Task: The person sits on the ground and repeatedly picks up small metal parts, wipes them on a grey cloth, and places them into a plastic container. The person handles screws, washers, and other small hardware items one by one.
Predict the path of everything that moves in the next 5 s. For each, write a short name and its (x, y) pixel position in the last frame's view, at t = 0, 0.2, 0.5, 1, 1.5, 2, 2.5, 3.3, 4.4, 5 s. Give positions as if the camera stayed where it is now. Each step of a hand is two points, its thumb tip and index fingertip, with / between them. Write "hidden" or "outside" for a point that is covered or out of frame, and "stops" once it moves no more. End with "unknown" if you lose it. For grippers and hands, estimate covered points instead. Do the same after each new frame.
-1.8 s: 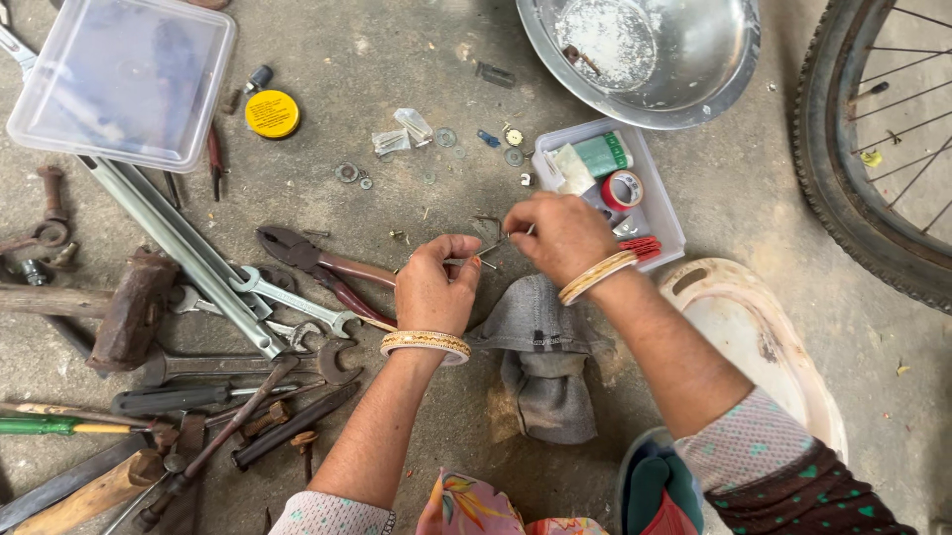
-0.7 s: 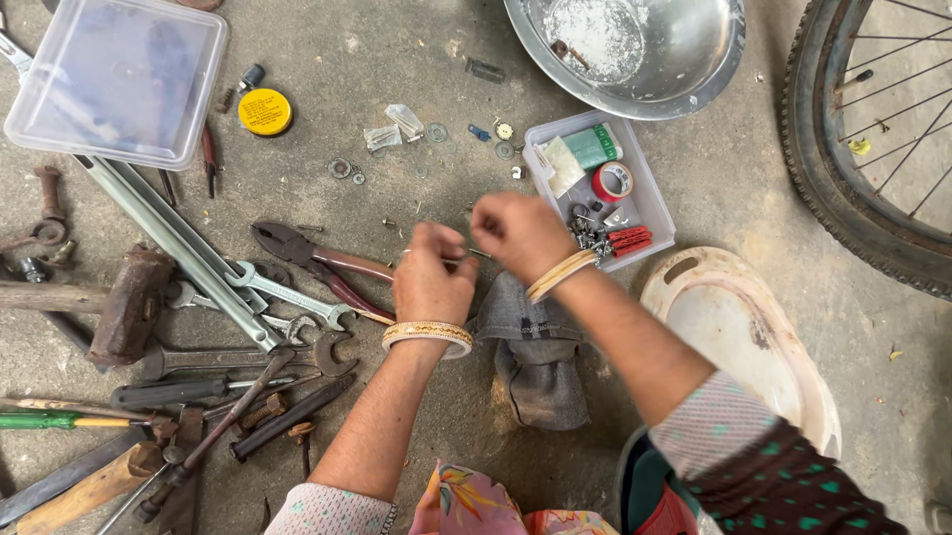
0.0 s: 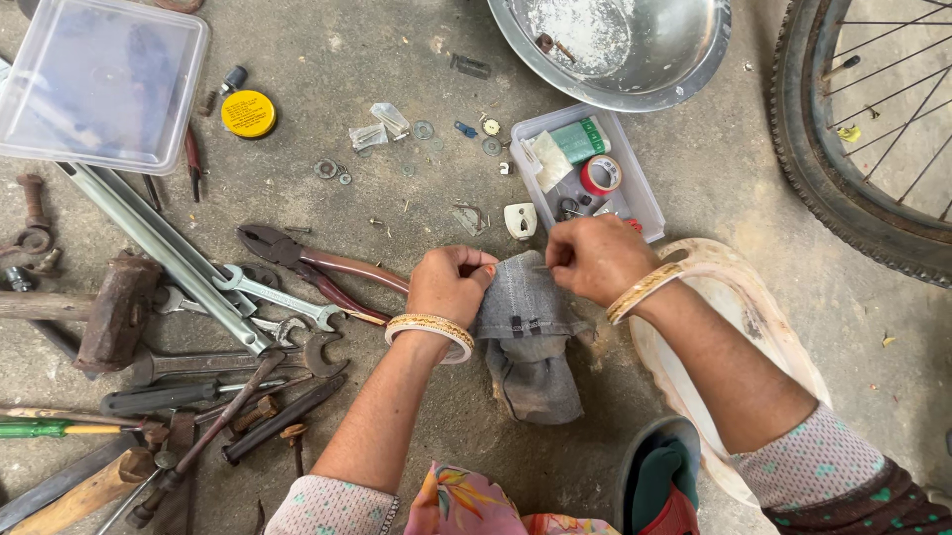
bent rusty nail: (470, 208) (470, 208) (470, 208) (470, 208) (470, 208) (470, 208) (470, 208) (470, 208) (470, 208) (528, 143)
thin steel nail: hidden (518, 246) (520, 258) (522, 276) hidden hidden hidden hidden hidden hidden
left hand: (490, 271)/(493, 264) (495, 272)/(489, 250) (486, 269)/(473, 249) (500, 268)/(491, 256) (499, 259)/(495, 240) (445, 251)/(435, 229) (489, 274)/(479, 248) (509, 277)/(475, 249) (464, 261)/(448, 240) (450, 257)/(437, 232)
right hand: (557, 274)/(553, 266) (528, 266)/(526, 252) (552, 274)/(548, 269) (540, 275)/(531, 269) (592, 207)/(599, 206) (477, 247)/(482, 241) (509, 246)/(509, 233) (533, 267)/(529, 254) (501, 208)/(506, 204) (476, 216)/(479, 207)

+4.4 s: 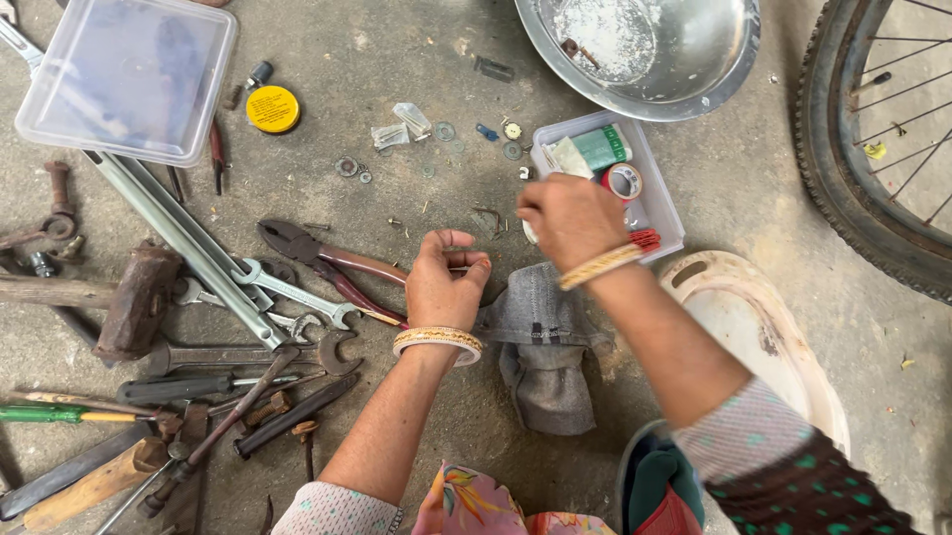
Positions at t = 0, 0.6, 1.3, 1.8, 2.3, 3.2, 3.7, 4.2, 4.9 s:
bent rusty nail: (489, 214) (552, 147) (618, 77) (626, 43) (633, 10) stops
small flat metal plate: (485, 224) hidden hidden hidden hidden (488, 224) (550, 226) (563, 222) (585, 273)
left hand: (482, 263)/(466, 242) (469, 258)/(456, 233) (600, 209)/(586, 157) (559, 237)/(552, 199) (498, 266)/(491, 243) (482, 273)/(476, 247) (523, 282)/(511, 253) (521, 275)/(502, 250) (538, 273)/(525, 252)
right hand: (521, 211)/(526, 208) (495, 219)/(498, 210) (626, 86)/(624, 75) (610, 131)/(600, 119) (503, 232)/(513, 223) (493, 244)/(510, 221) (556, 243)/(548, 231) (572, 237)/(574, 220) (585, 283)/(583, 273)

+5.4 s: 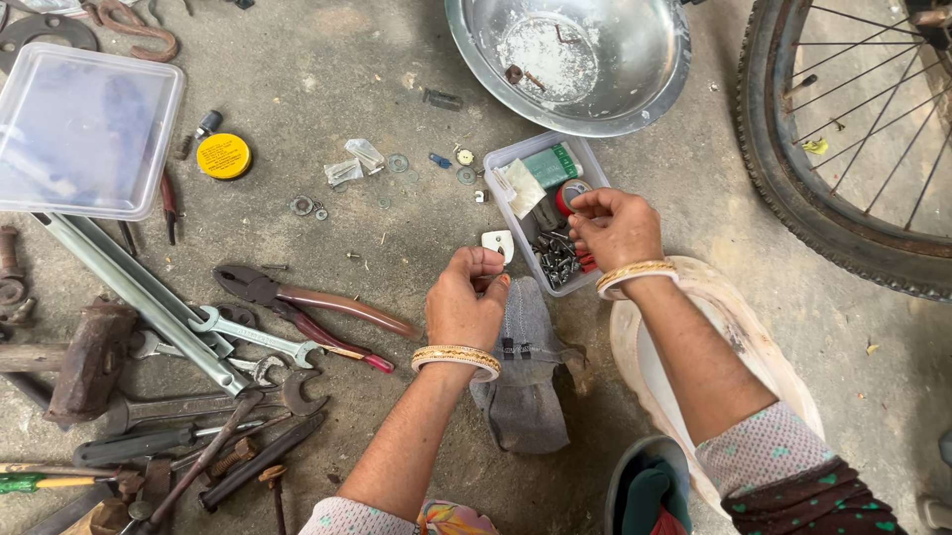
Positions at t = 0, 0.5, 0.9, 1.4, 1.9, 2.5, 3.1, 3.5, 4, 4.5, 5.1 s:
large flat steel washer: (397, 163) (397, 163) (397, 163) (397, 163) (397, 163) (403, 155) (450, 211) (482, 250) (510, 256) (435, 204) (430, 190)
small shiny metal clip: (479, 196) (479, 196) (482, 238) (486, 294) hidden hidden hidden hidden hidden hidden hidden
left hand: (501, 285)/(497, 265) (467, 276)/(462, 261) (464, 278)/(458, 262) (493, 305)/(471, 287) (479, 299)/(470, 277) (434, 275)/(428, 263) (429, 275)/(424, 265) (474, 291)/(465, 273) (484, 303)/(478, 280) (477, 290)/(460, 264) (444, 267)/(431, 248)
right hand: (572, 218)/(569, 206) (493, 205)/(483, 191) (487, 196)/(481, 192) (499, 294)/(491, 286) (552, 227)/(548, 217) (405, 173)/(410, 145) (404, 198)/(415, 185) (494, 247)/(487, 241) (519, 262)/(521, 259) (498, 297)/(497, 286) (435, 201)/(438, 180)

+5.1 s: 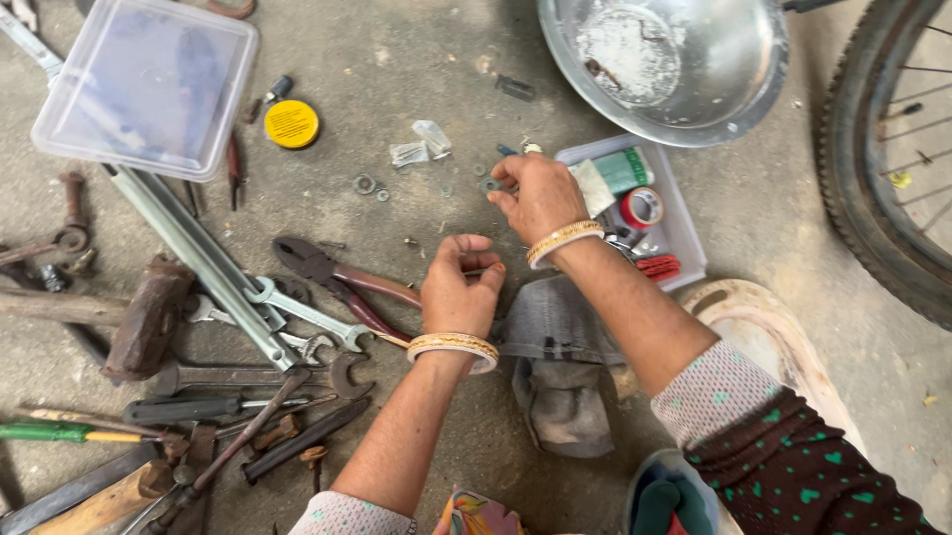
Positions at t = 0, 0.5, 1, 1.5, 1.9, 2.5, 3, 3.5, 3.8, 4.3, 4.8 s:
large flat steel washer: (489, 186) (546, 197) (604, 208) hidden hidden hidden hidden hidden hidden hidden hidden
grey steel washer: (532, 173) (532, 173) (532, 173) (532, 173) (523, 191) (508, 220) (497, 243) (530, 286) (560, 262) (579, 257) (603, 251)
left hand: (497, 268)/(485, 246) (492, 267)/(481, 246) (517, 270)/(509, 250) (510, 268)/(500, 248) (502, 269)/(493, 248) (497, 266)/(486, 244) (495, 274)/(481, 247) (524, 306)/(515, 293) (526, 308)/(506, 284) (524, 295)/(493, 278) (535, 296)/(524, 276)
right hand: (492, 197)/(498, 176) (482, 198)/(493, 179) (605, 193)/(591, 197) (537, 188)/(533, 169) (532, 198)/(526, 161) (523, 205)/(521, 184) (494, 257)/(506, 238) (542, 277)/(536, 269) (569, 269)/(567, 257) (561, 316)/(558, 306) (619, 249)/(614, 238)

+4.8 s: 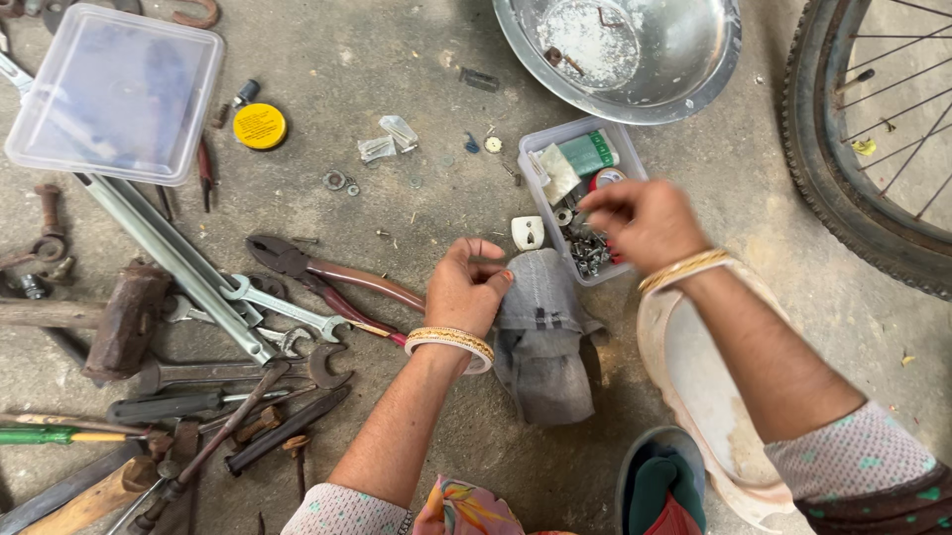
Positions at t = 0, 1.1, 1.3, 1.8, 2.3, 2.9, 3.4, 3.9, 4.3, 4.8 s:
thick dark washer: (335, 180) (335, 180) hidden hidden hidden (504, 208) (509, 235) (515, 264) hidden hidden
left hand: (508, 276)/(497, 258) (366, 237)/(356, 223) (358, 234)/(346, 217) (398, 243)/(384, 224) (425, 256)/(413, 236) (528, 281)/(507, 264) (508, 272)/(511, 276) (504, 271)/(512, 262) (498, 273)/(502, 269) (494, 271)/(496, 263)
right hand: (588, 227)/(583, 217) (360, 196)/(341, 180) (356, 203)/(322, 180) (446, 239)/(441, 218) (460, 217)/(458, 202) (512, 212)/(504, 204) (523, 271)/(524, 259) (524, 260)/(521, 247) (506, 270)/(506, 245) (507, 266)/(514, 242)

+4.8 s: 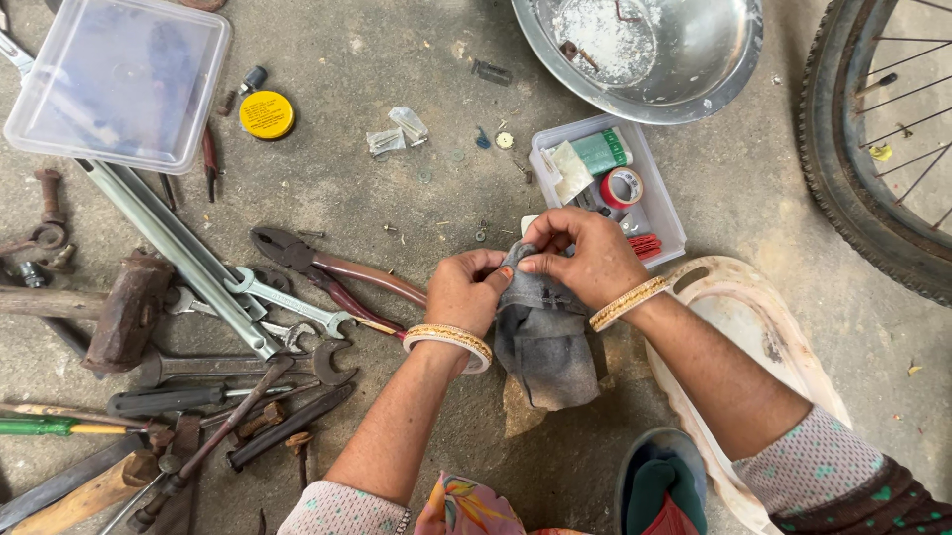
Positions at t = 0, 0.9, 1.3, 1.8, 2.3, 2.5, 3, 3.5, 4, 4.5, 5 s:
left hand: (508, 270)/(510, 261) (494, 274)/(493, 238) (506, 286)/(519, 254) (494, 290)/(484, 283) (489, 292)/(484, 279) (489, 279)/(483, 273) (505, 281)/(495, 270) (501, 276)/(500, 266) (491, 271)/(489, 256) (500, 274)/(493, 260) (495, 267)/(476, 249)
right hand: (521, 266)/(529, 241) (523, 273)/(527, 261) (589, 224)/(587, 221) (484, 237)/(486, 219) (489, 225)/(496, 222) (495, 217)/(494, 213) (510, 229)/(513, 227) (530, 258)/(529, 254) (481, 176)/(475, 162) (484, 198)/(489, 193) (512, 267)/(503, 246)

